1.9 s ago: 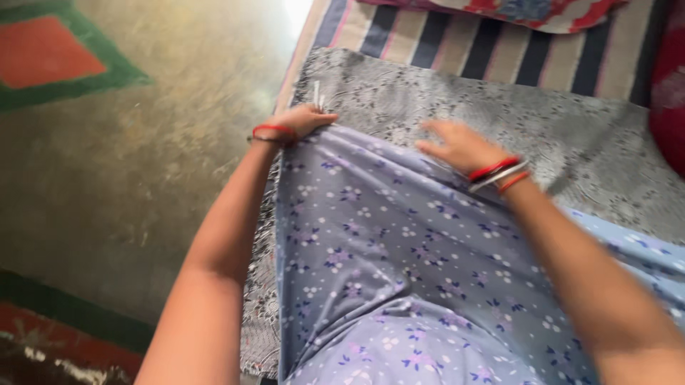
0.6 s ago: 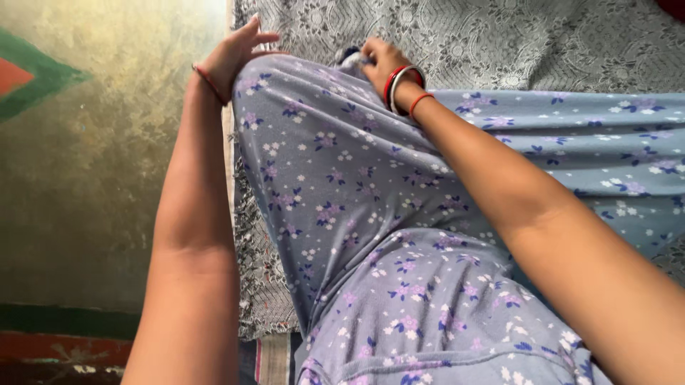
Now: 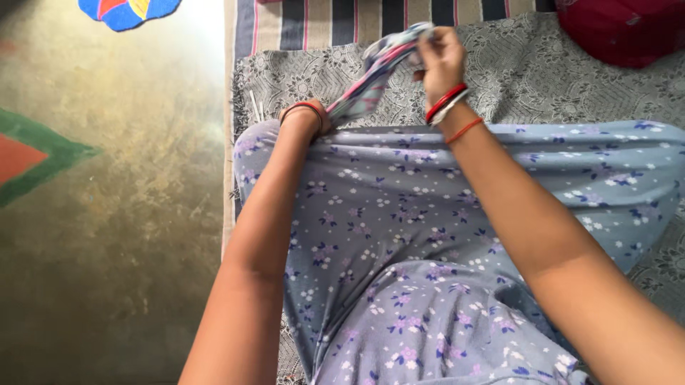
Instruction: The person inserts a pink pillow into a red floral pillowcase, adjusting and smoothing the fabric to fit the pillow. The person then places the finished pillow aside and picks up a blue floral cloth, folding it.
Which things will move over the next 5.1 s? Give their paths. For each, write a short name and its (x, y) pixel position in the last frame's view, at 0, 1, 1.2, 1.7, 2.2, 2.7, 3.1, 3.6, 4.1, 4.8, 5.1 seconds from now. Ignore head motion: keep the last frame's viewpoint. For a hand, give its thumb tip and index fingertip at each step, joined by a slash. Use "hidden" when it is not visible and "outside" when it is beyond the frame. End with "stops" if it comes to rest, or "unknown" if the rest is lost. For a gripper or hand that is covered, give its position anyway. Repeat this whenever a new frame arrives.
blue floral cloth: (380, 66) outside (317, 49) (318, 49) (351, 16) (335, 51) (340, 41) (355, 42) (329, 35) (345, 35) (335, 24)
left hand: (324, 124)/(315, 121) outside (354, 67)/(337, 61) (356, 115)/(350, 115) outside/(366, 9) (348, 89)/(337, 87) (383, 95)/(377, 85) (389, 77)/(378, 58) (367, 78)/(360, 55) (327, 83)/(318, 77) (327, 88)/(319, 82)
right hand: (424, 32)/(425, 33) (396, 104)/(394, 82) (364, 135)/(365, 126) (379, 149)/(381, 149) (383, 113)/(392, 95) (393, 102)/(394, 101) (405, 109)/(402, 100) (410, 56)/(401, 55) (389, 82)/(391, 70) outside (352, 77)/(353, 70)

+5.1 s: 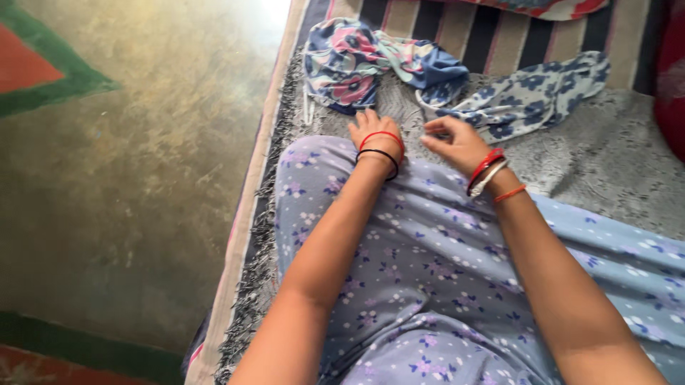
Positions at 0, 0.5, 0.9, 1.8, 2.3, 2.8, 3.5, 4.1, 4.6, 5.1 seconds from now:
blue floral cloth: (433, 77) (433, 77) (424, 81) (507, 121) (515, 122) (536, 161) (556, 225) (573, 247) (534, 245) (589, 238)
left hand: (390, 132)/(382, 122) (377, 124)/(368, 117) (367, 109)/(358, 105) (439, 168)/(452, 143) (436, 160)/(441, 147) (422, 163)/(420, 157) (447, 168)/(448, 173) (470, 158)/(471, 167) (463, 153)/(462, 161) (496, 183)/(494, 147)
right hand: (426, 137)/(427, 127) (395, 144)/(391, 139) (419, 149)/(429, 133) (454, 169)/(459, 163) (499, 155)/(498, 157) (509, 209)/(514, 190) (665, 214)/(647, 179) (673, 265)/(664, 221) (569, 237)/(570, 210) (593, 212)/(575, 206)

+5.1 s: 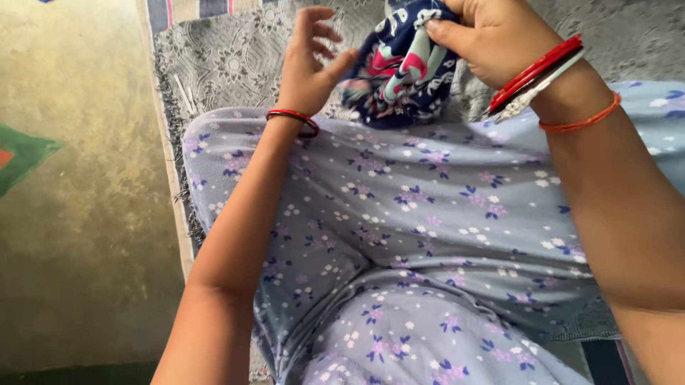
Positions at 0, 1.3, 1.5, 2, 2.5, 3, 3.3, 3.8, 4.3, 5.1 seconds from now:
blue floral cloth: (401, 66) (393, 30) (394, 45) (402, 48) (392, 36) (382, 35) (388, 31) (378, 39) (373, 35) (377, 31)
left hand: (353, 57)/(329, 18) (383, 80)/(386, 47) (353, 41)/(358, 41) (371, 79)/(372, 59) (382, 74)/(377, 54) (353, 55)/(357, 39) (375, 86)/(373, 63) (367, 81)/(372, 70) (357, 76)/(360, 56) (362, 80)/(366, 68)
right hand: (426, 34)/(413, 37) (371, 66)/(375, 57) (390, 70)/(397, 47) (390, 55)/(389, 54) (410, 47)/(397, 42) (404, 70)/(399, 50) (406, 58)/(393, 48) (402, 67)/(394, 48) (387, 98)/(391, 72) (392, 89)/(391, 70)

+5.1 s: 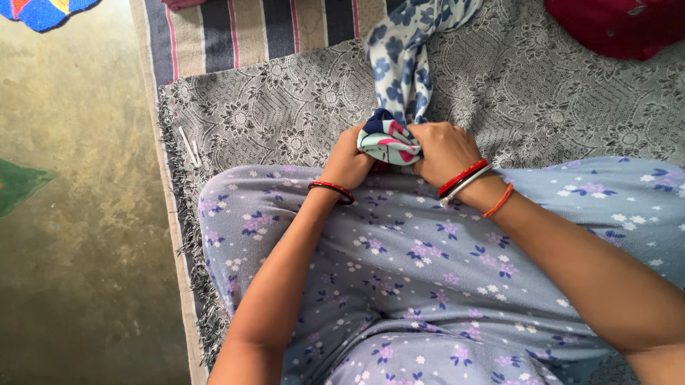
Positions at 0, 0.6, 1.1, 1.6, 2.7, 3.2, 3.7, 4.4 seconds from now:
blue floral cloth: (398, 102) (397, 99) (400, 103) (406, 105) (401, 122) (396, 123) (395, 133) (388, 140)
left hand: (381, 147)/(385, 135) (374, 141)/(371, 116) (384, 149)/(378, 136) (389, 158)/(382, 142) (387, 159)/(387, 134) (374, 145)/(376, 125) (378, 147)/(374, 136) (378, 149)/(374, 139)
right hand: (412, 158)/(411, 138) (402, 162)/(413, 140) (405, 156)/(406, 135) (410, 145)/(404, 127) (409, 153)/(408, 138) (399, 168)/(407, 142) (397, 158)/(404, 141) (400, 166)/(406, 144)

